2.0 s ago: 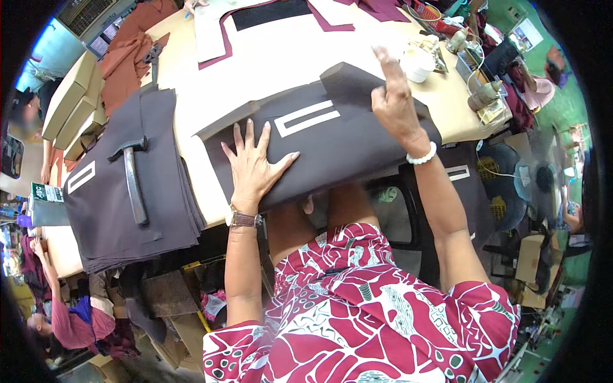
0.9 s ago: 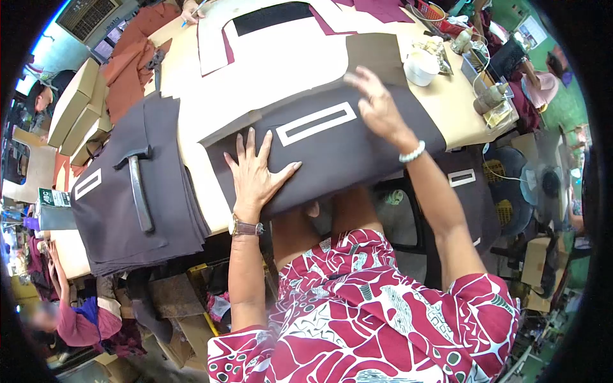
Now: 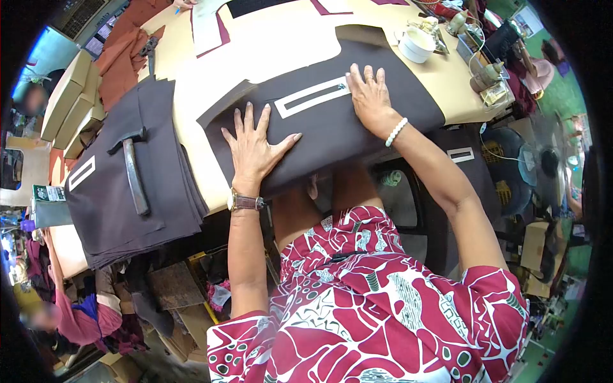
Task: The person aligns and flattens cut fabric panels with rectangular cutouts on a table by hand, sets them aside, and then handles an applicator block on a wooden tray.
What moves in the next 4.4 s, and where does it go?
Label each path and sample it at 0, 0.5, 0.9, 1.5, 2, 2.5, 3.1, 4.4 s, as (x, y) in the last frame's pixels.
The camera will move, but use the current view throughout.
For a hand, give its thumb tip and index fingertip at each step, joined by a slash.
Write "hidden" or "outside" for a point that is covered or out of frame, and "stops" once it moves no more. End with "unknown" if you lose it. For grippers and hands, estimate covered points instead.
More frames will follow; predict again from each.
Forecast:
dark fabric panel with rectangular cutout: (321, 123) (317, 128) (312, 124) (319, 127) (329, 118) (321, 113) (444, 217) (451, 207)
right hand: (358, 95)/(352, 72) (340, 104)/(324, 80) (308, 117)/(287, 95) (318, 119)/(284, 120) (389, 66)/(393, 51) (383, 54)/(404, 38) (498, 216)/(510, 212) (483, 168)/(502, 165)

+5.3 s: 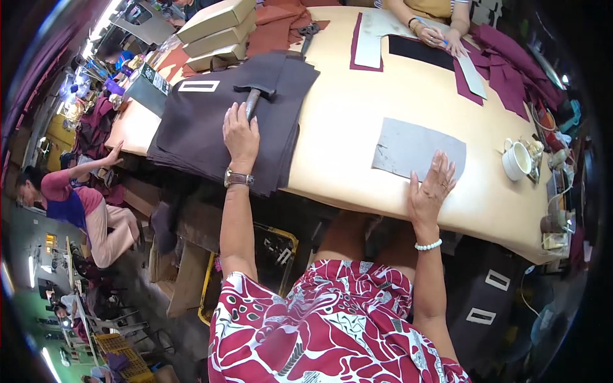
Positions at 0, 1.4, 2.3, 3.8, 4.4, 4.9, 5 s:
dark fabric panel with rectangular cutout: (211, 123) (211, 121) (227, 110) (414, 179) (422, 185) stops
hammer: (252, 101) (274, 96) hidden (273, 120) stops
left hand: (254, 118)/(243, 104) (256, 123)/(251, 110) (281, 101)/(285, 94) (403, 178)/(401, 148) (403, 189)/(398, 159) stops
right hand: (414, 174)/(439, 152) (261, 105)/(296, 76) (276, 88)/(330, 72) (494, 170)/(517, 146) (511, 159)/(527, 161) (526, 185)/(525, 171) (524, 183)/(522, 170)

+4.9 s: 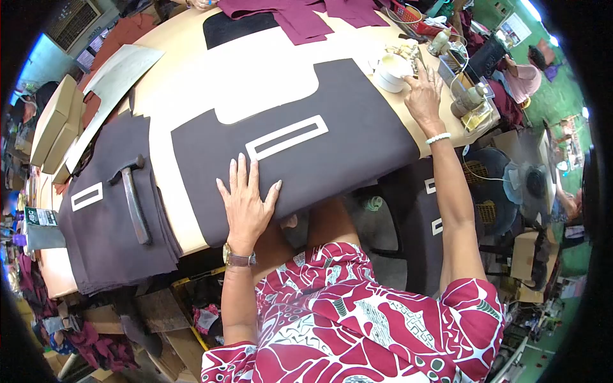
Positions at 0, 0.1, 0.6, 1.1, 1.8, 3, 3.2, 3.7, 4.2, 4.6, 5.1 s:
dark fabric panel with rectangular cutout: (297, 163) (296, 164) (290, 171) (288, 173) (277, 178) (287, 177) (288, 175) (271, 164) (378, 200) (441, 288) (439, 261)
left hand: (276, 185)/(254, 160) (276, 185)/(252, 160) (276, 185)/(251, 160) (278, 185)/(252, 160) (226, 196)/(201, 177) (230, 198)/(211, 183) (200, 180)/(178, 179) (163, 161)/(144, 145) (229, 204)/(230, 167) (408, 284)/(424, 262) (407, 279)/(423, 254)
right hand: (414, 89)/(405, 77) (410, 89)/(401, 78) (336, 140)/(313, 125) (332, 142)/(324, 118) (312, 145)/(293, 122) (297, 143)/(266, 135) (367, 107)/(371, 88) (351, 94)/(370, 72) (442, 164)/(456, 144) (500, 294)/(510, 288) (491, 230)/(501, 219)

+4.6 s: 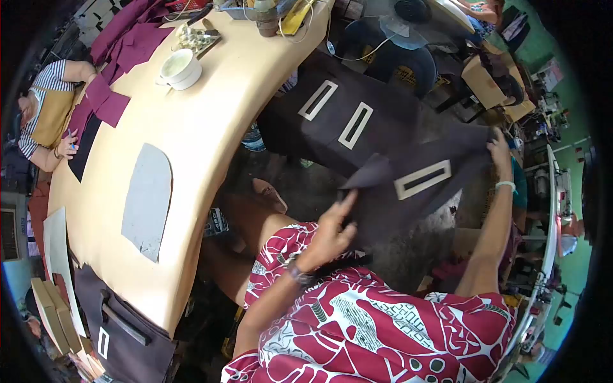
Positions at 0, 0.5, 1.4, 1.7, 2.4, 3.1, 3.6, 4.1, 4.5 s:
dark fabric panel with rectangular cutout: (412, 191) (393, 163) (360, 193) stops
dark fabric panel with rectangular cutout: (125, 345) (125, 345) (125, 345) (125, 345) (125, 345) (130, 355) (119, 360) (126, 354) (157, 291)
hammer: (121, 322) (121, 322) (121, 322) (121, 322) (117, 323) (110, 310) (109, 322) hidden hidden
left hand: (354, 227)/(353, 192) (366, 212)/(357, 179) (229, 225)/(209, 208) (122, 322)/(110, 322) (133, 345)/(126, 342) (132, 326)/(126, 323) (105, 365)/(101, 364) (111, 331)/(108, 322) (179, 234)/(173, 224)
right hand: (488, 142)/(494, 127) (427, 90)/(428, 72) (267, 97)/(278, 61) (147, 202)/(129, 171) (123, 336)/(95, 308) (113, 326)/(88, 289) (114, 336)/(87, 303) (101, 319)/(88, 274) (145, 176)/(134, 143)

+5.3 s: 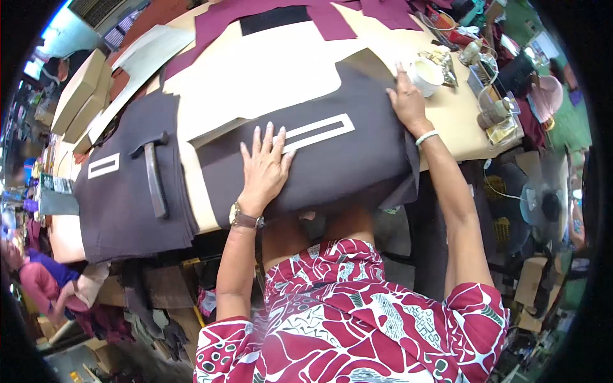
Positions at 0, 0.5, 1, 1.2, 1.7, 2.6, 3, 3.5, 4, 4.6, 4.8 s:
dark fabric panel with rectangular cutout: (314, 161) (322, 166) (320, 165) (318, 161) (320, 155) (319, 153) (317, 150) (317, 148) (319, 154) (312, 159) (328, 162)
left hand: (290, 154)/(281, 130) (295, 158)/(282, 130) (264, 134)/(255, 121) (264, 128)/(257, 119) (268, 121)/(259, 111) (222, 168)/(203, 157) (216, 168)/(203, 157) (225, 168)/(207, 159) (223, 153)/(211, 151) (212, 155)/(227, 138) (213, 183)/(232, 172)
right hand: (389, 90)/(399, 63) (414, 82)/(432, 79) (443, 99)/(432, 87) (404, 93)/(386, 68) (363, 135)/(347, 113) (357, 136)/(340, 111) (314, 146)/(297, 121) (303, 150)/(278, 137) (402, 112)/(416, 95) (392, 93)/(409, 74) (429, 114)/(452, 93)

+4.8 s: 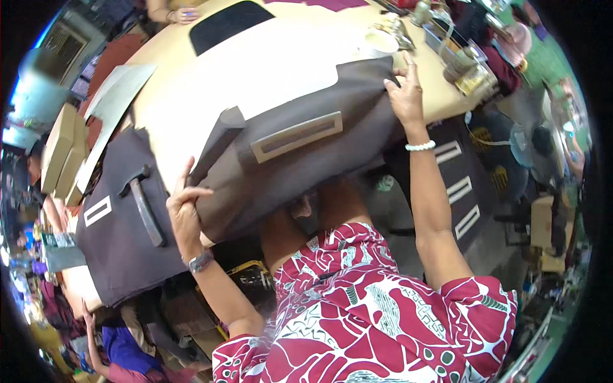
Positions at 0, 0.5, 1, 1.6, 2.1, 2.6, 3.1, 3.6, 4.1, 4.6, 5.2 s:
dark fabric panel with rectangular cutout: (302, 155) (438, 253) (435, 215) (427, 188) (420, 193) (445, 172) stops
dark fabric panel with rectangular cutout: (123, 225) (123, 225) (123, 225) (123, 225) (123, 225) (123, 225) (123, 225) (123, 225) (118, 236) (118, 224) (129, 235)
hammer: (143, 206) (143, 206) (143, 206) (143, 206) (143, 206) (143, 206) (143, 206) (140, 203) (164, 176) (137, 200) hidden
left hand: (195, 202)/(209, 187) (403, 241)/(422, 220) (393, 225)/(401, 198) (381, 181)/(373, 154) (369, 183)/(357, 163) (312, 188)/(309, 173) (131, 235)/(129, 228) (144, 233)/(139, 226) (156, 213)/(147, 201) (93, 228)/(99, 215) (161, 197)/(162, 183)
right hand: (387, 82)/(405, 54) (505, 250)/(518, 243) (490, 166)/(502, 152) (476, 123)/(487, 114) (467, 131)/(487, 134) (417, 95)/(448, 84) (246, 157)/(234, 133) (141, 218)/(131, 175) (166, 189)/(164, 143) (135, 216)/(132, 171) (146, 185)/(161, 134)

